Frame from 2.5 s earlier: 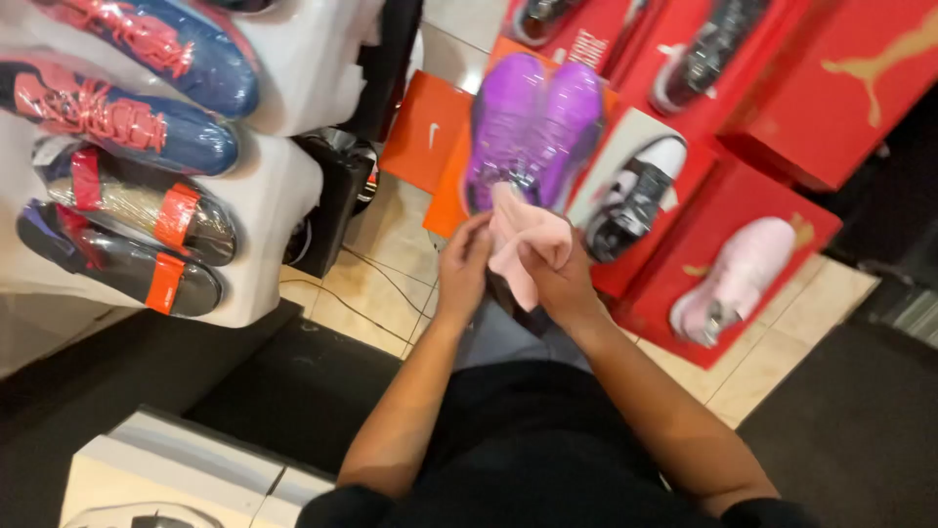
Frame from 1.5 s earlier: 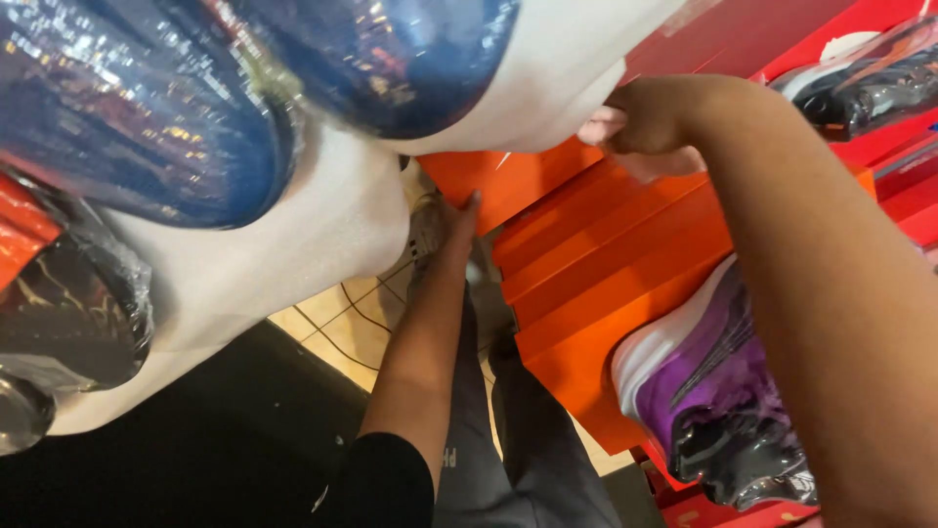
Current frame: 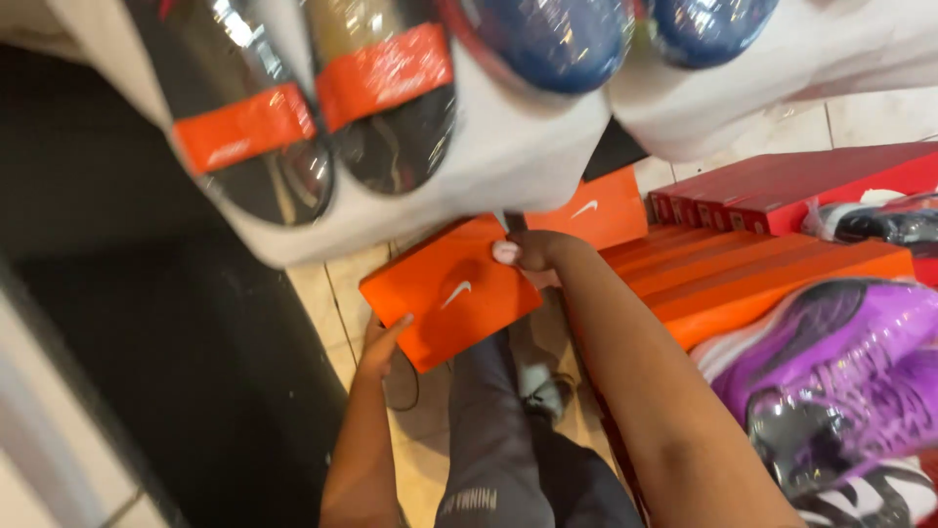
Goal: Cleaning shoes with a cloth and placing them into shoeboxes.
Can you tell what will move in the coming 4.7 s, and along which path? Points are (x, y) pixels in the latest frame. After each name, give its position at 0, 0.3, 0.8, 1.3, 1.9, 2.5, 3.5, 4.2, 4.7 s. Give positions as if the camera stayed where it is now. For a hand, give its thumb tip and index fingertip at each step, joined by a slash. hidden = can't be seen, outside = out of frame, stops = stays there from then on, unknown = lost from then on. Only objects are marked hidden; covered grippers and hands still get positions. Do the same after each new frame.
pink cloth: (520, 264) (529, 332) outside outside outside outside outside outside outside
orange Nike shoebox: (451, 293) (423, 350) outside outside outside outside outside outside outside
left hand: (418, 312)/(395, 301) (367, 356)/(345, 326) (558, 443)/(533, 319) outside outside outside outside (818, 505)/(748, 417) outside/(798, 454)
right hand: (516, 266)/(507, 243) (509, 316)/(504, 296) outside outside outside outside outside outside outside

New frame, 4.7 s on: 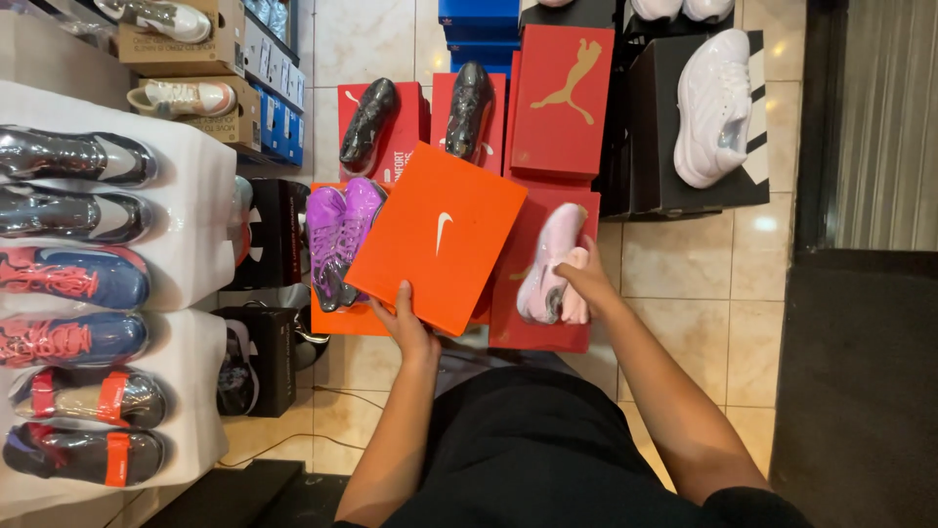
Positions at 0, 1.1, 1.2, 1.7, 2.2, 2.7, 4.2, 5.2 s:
pink cloth: (575, 287) (593, 273) (614, 259) (600, 159) (584, 109) (541, 233) (705, 237) (540, 349)
orange Nike shoebox: (438, 235) (463, 246) (468, 249) (440, 267) (490, 287) (532, 255) (564, 261) (568, 254)
pale pink sneaker in plastic wrap: (551, 263) (553, 263) (572, 249) (564, 150) (562, 73) (552, 66) stops
left hand: (407, 268)/(366, 284) (426, 273)/(388, 282) (432, 275)/(394, 283) (410, 313)/(401, 303) (434, 315)/(419, 298) (479, 270)/(452, 249) (495, 318)/(462, 287) (512, 316)/(493, 285)
right hand: (548, 264)/(583, 234) (573, 239)/(580, 242) (594, 223)/(599, 227) (586, 128)/(584, 134) (599, 71)/(595, 82) (485, 280)/(503, 225) (711, 213)/(708, 194) (525, 371)/(506, 324)

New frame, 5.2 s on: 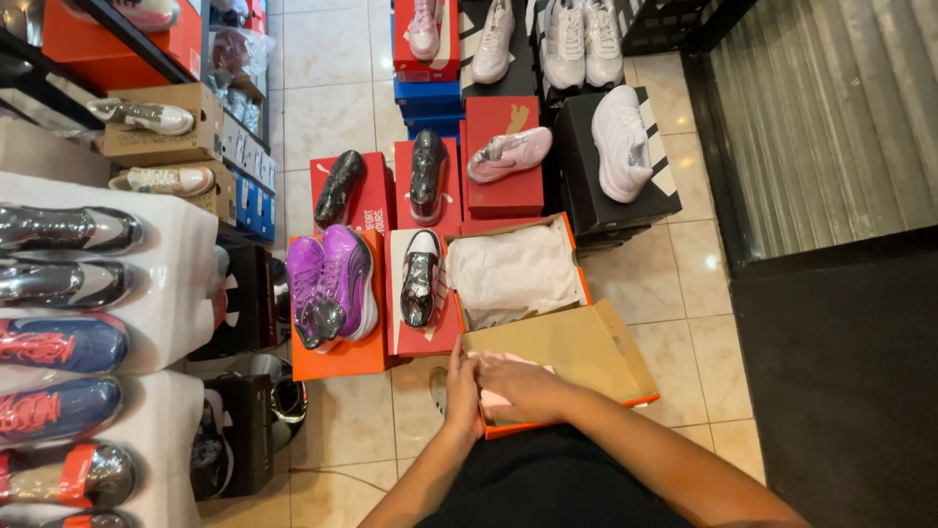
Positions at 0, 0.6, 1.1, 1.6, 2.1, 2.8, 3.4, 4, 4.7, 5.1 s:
pink cloth: (501, 393) (508, 384) (666, 378) (607, 312) (626, 253) (615, 189) (663, 201) (621, 295) (667, 231) (663, 151)
orange Nike shoebox: (531, 308) (534, 310) (533, 281) (531, 273) (520, 307) (557, 330) (557, 330) (557, 330) (591, 272) (598, 177)
pale pink sneaker in plastic wrap: (510, 154) (510, 154) (510, 154) (510, 154) (510, 154) (585, 160) (608, 178) (575, 297) (610, 243) (617, 152)
left hand: (477, 362)/(462, 335) (467, 350)/(457, 335) (441, 299)/(459, 306) (476, 265)/(463, 261) (501, 318)/(494, 332) (557, 197)/(540, 161) (592, 247)/(571, 217) (581, 356)/(539, 322) (558, 293)/(535, 286) (566, 204)/(544, 203)
right hand: (487, 414)/(471, 370) (507, 410)/(493, 384) (643, 343)/(618, 351) (588, 281)/(601, 267) (604, 234)/(594, 221) (607, 155)/(609, 162) (652, 171)/(638, 149) (601, 272)/(602, 255) (649, 205)/(650, 195) (644, 123)/(647, 116)

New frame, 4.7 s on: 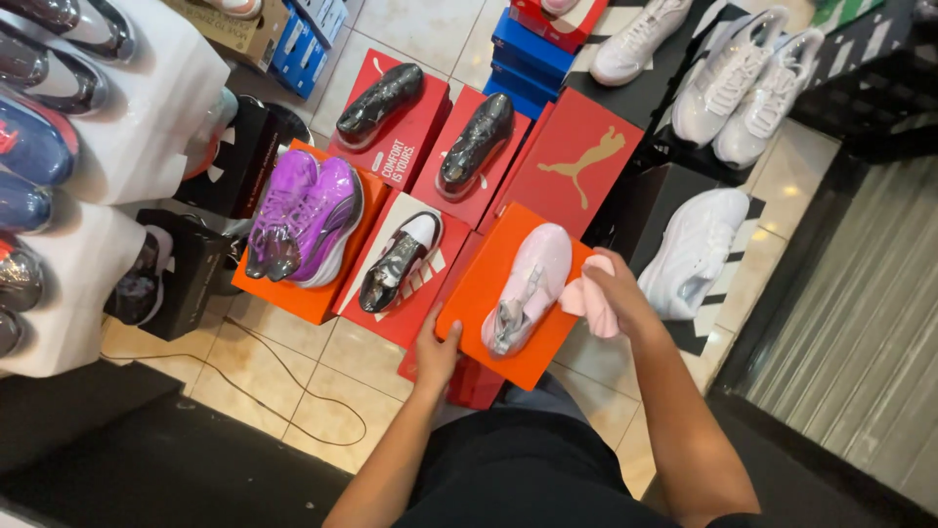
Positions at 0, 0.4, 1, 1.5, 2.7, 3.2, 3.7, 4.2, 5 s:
pink cloth: (589, 298) (634, 198) (629, 176) (370, 293) (297, 324) (297, 324) (297, 323) (296, 323) (264, 401)
orange Nike shoebox: (516, 296) (554, 201) (573, 180) (552, 166) stops
orange Nike shoebox: hidden hidden hidden hidden (250, 266) (250, 266) (250, 275) (201, 367) (6, 488)
pale pink sneaker in plastic wrap: (528, 287) (575, 186) (587, 162) (557, 157) stops
left hand: (455, 320)/(439, 302) (503, 223)/(485, 211) (522, 210)/(500, 192) (360, 292)/(353, 269) (314, 344)/(317, 341) (319, 307)/(325, 309) (305, 314)/(311, 319) (265, 379)/(267, 382) (188, 463)/(188, 439)
right hand: (579, 264)/(591, 248) (623, 160)/(633, 150) (629, 146)/(652, 128) (349, 276)/(357, 252) (285, 322)/(291, 301) (283, 289)/(293, 271) (286, 283)/(294, 267) (278, 316)/(286, 302) (251, 398)/(250, 371)

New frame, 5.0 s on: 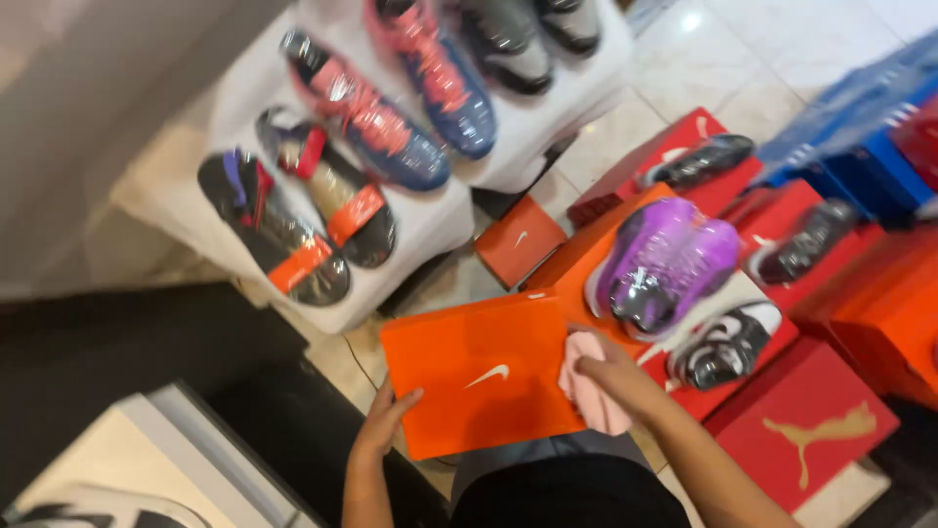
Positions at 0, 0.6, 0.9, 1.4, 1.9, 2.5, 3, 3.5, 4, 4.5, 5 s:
pink cloth: (589, 381) (902, 527) (937, 520) outside outside (847, 353) (878, 360) (927, 395) outside outside (886, 479)
orange Nike shoebox: (484, 375) outside outside outside outside (935, 449) (927, 428) (933, 418) (919, 411) (906, 407) (891, 396)
left hand: (418, 395)/(409, 362) (798, 423)/(745, 368) (872, 421)/(802, 372) (823, 377)/(812, 337) (821, 371)/(817, 340) (826, 406)/(797, 347) (820, 385)/(803, 330) (819, 356)/(820, 324) (822, 351)/(818, 318) (821, 351)/(817, 317) (817, 346)/(811, 313)
right hand: (585, 371)/(567, 332) (930, 507)/(925, 473) outside (916, 437)/outside (890, 419)/(923, 407) (858, 348)/(852, 350) (881, 359)/(868, 361) (877, 411)/(891, 378) (890, 418)/(907, 387) outside (917, 468)/(881, 483)

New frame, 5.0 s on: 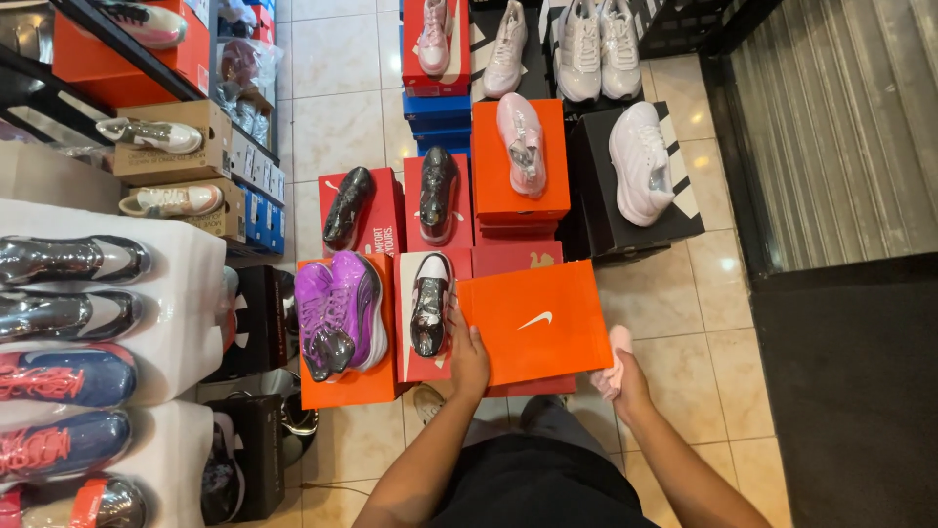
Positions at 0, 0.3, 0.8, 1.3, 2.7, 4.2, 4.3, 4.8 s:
pink cloth: (611, 364) (569, 383) (512, 428) (439, 371) (440, 328) (639, 467) (641, 430) (607, 459)
orange Nike shoebox: (533, 323) (536, 326) (531, 330) (518, 335) (517, 337) (601, 409) (599, 413) (591, 422)
left hand: (473, 327)/(457, 305) (479, 336)/(459, 313) (490, 364)/(473, 326) (435, 352)/(429, 338) (438, 314)/(438, 308) (636, 502)/(667, 483) (646, 452)/(667, 428) (595, 484)/(631, 470)
right hand: (620, 339)/(610, 371) (587, 367)/(582, 367) (530, 407)/(517, 396) (565, 340)/(595, 286) (560, 340)/(581, 302) (681, 502)/(700, 488) (673, 508)/(692, 493) (666, 505)/(683, 487)

